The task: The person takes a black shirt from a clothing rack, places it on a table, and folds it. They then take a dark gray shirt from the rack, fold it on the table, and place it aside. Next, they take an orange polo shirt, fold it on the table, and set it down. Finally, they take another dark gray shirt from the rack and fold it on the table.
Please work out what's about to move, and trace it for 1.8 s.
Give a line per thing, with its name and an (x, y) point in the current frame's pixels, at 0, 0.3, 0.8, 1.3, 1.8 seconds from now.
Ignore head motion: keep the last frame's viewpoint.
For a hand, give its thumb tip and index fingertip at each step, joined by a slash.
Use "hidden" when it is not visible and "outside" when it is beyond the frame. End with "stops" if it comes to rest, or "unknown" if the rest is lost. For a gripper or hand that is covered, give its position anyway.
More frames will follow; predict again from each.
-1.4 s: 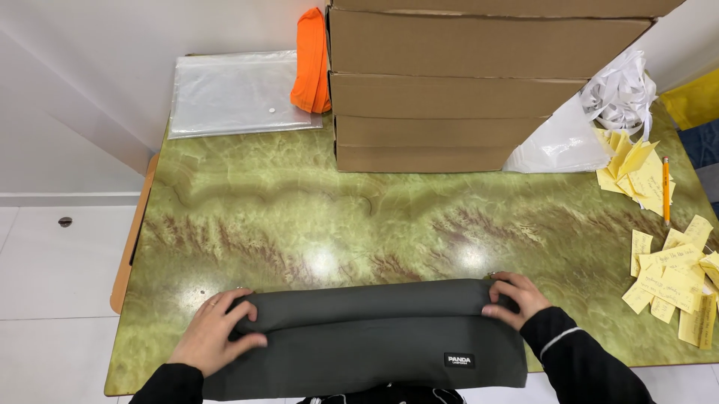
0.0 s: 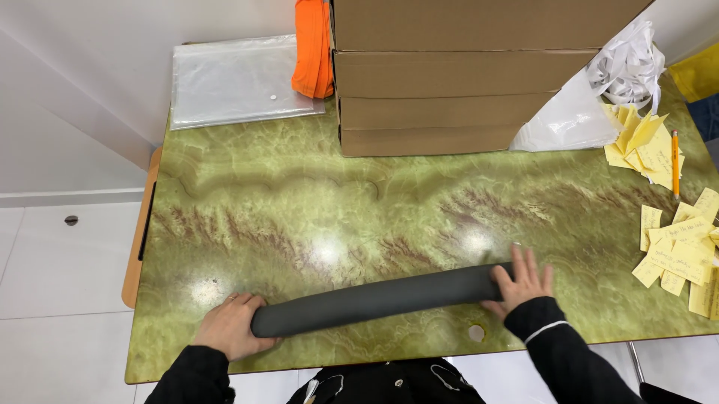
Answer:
dark gray shirt: (380, 300) (368, 304) (471, 280) (461, 282) (291, 185)
left hand: (278, 340)/(263, 313) (280, 329)/(283, 324) (478, 302)/(475, 297) (424, 320)/(431, 274) (300, 199)/(278, 182)
right hand: (479, 303)/(489, 277) (390, 308)/(386, 289) (414, 303)/(398, 305) (458, 272)/(458, 283) (329, 191)/(323, 186)

